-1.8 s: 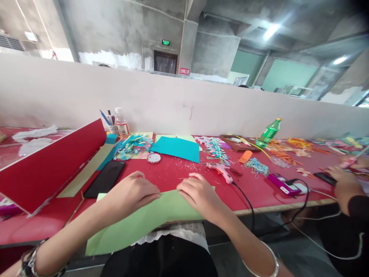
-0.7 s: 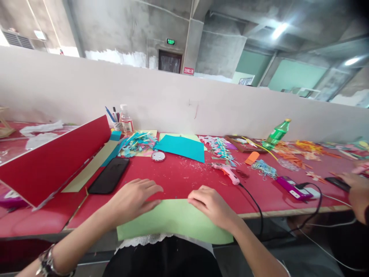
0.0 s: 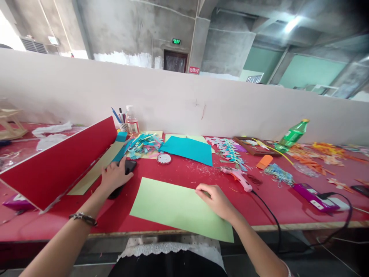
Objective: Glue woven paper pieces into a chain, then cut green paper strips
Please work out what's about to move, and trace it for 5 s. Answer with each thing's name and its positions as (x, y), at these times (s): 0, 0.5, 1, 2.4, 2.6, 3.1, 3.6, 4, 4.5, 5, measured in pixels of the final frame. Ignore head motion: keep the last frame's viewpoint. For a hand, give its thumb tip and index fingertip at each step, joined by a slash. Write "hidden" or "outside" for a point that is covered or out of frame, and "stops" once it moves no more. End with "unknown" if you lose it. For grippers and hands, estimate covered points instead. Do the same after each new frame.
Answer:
light green paper sheet: (178, 207) (175, 221) (168, 216) (175, 224) (174, 226) (174, 226) (175, 227) (174, 228) (174, 226) (170, 227)
left hand: (134, 171)/(128, 157) (182, 195)/(177, 202) (166, 192)/(163, 199) (132, 201)/(131, 206) (133, 200)/(133, 205) (135, 200)/(133, 207) (134, 202)/(133, 209) (134, 202)/(133, 208) (138, 201)/(140, 204) (177, 203)/(175, 210)
right hand: (197, 191)/(196, 199) (190, 194)/(189, 201) (218, 196)/(217, 202) (195, 199)/(198, 206) (196, 200)/(198, 207) (196, 201)/(197, 207) (196, 201)/(195, 208) (195, 201)/(194, 208) (194, 203)/(193, 208) (184, 201)/(184, 208)

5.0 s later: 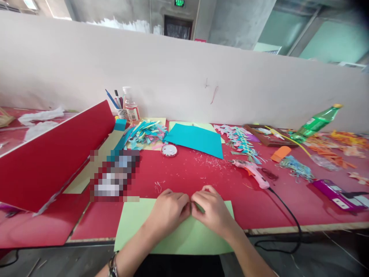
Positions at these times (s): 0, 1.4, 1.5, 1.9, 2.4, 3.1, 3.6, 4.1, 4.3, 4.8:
light green paper sheet: (180, 231) (198, 215) (198, 214) (198, 214) (198, 214) (198, 213) (198, 213) (197, 213) (198, 214) (184, 231)
left hand: (187, 203)/(185, 211) (97, 179)/(99, 173) (100, 179)/(100, 173) (103, 181)/(102, 172) (105, 178)/(102, 173) (107, 183)/(105, 168) (109, 184)/(106, 167) (107, 181)/(105, 165) (106, 175)/(106, 164) (189, 206)/(192, 209)
right hand: (195, 201)/(195, 209) (219, 198)/(218, 203) (219, 198)/(218, 203) (219, 198)/(218, 203) (219, 199)/(218, 203) (219, 198)/(217, 202) (219, 198)/(217, 203) (219, 198)/(217, 203) (219, 198)/(217, 202) (201, 203)/(199, 210)

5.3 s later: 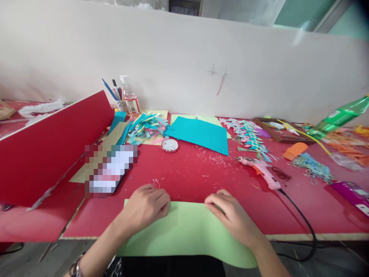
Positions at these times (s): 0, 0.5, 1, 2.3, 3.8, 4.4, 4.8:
light green paper sheet: (186, 228) (193, 223) (200, 238) (178, 235) (186, 215) (184, 222) (188, 227)
left hand: (162, 198)/(162, 207) (150, 195)/(152, 189) (181, 208)/(174, 215) (169, 205)/(166, 215) (174, 205)/(173, 208) (177, 232)/(187, 195) (190, 224)/(181, 205)
right hand: (207, 202)/(208, 211) (221, 201)/(220, 207) (191, 208)/(190, 216) (185, 210)/(189, 219) (173, 224)/(187, 191) (173, 222)/(181, 194) (165, 237)/(174, 195)

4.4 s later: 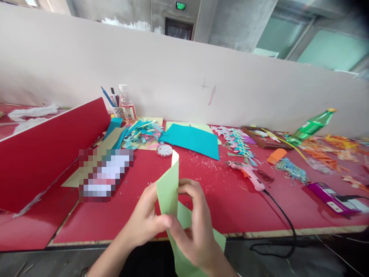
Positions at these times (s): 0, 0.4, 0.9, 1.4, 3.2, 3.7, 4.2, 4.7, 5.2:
light green paper sheet: (179, 215) (182, 221) (180, 220) (189, 219) hidden hidden (183, 233) (192, 223) (188, 228)
left hand: (172, 220)/(181, 193) (183, 215)/(176, 203) (173, 226)/(179, 192) (168, 195)/(176, 187) unknown
right hand: (169, 217)/(176, 191) (161, 231)/(170, 192) (166, 231)/(173, 198) (200, 189)/(196, 189) (192, 155)/(190, 165) (176, 168)/(181, 163) (166, 168)/(161, 158) (197, 161)/(194, 158) (197, 173)/(195, 172)

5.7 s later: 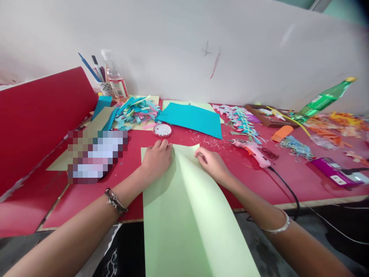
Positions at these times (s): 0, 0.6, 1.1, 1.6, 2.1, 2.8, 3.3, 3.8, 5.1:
light green paper sheet: (189, 212) (190, 210) (190, 201) (193, 194) (196, 193) (188, 185) (192, 184) (211, 181) (213, 179)
left hand: (170, 153)/(171, 145) (175, 166)/(176, 152) (176, 170)/(178, 154) (183, 177)/(184, 161) (180, 172)/(182, 159) (181, 180)/(183, 164) (180, 181)/(183, 166) (175, 181)/(179, 165) unknown
right hand: (201, 158)/(196, 158) (203, 167)/(201, 157) (212, 162)/(208, 155) (214, 167)/(213, 154) (221, 174)/(220, 156) (211, 174)/(207, 169) (214, 175)/(211, 175) (222, 179)/(218, 179) (223, 180)/(219, 182)

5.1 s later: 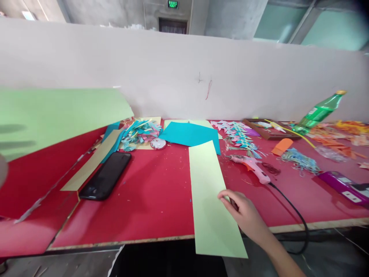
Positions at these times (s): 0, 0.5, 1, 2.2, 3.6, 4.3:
light green paper sheet: (212, 197) (212, 197) (183, 187) (181, 206) stops
right hand: (221, 199)/(218, 200) (222, 199)/(218, 201) (194, 213)/(191, 192) (188, 197)/(192, 199) (190, 190)/(194, 195) (190, 191)/(194, 195)

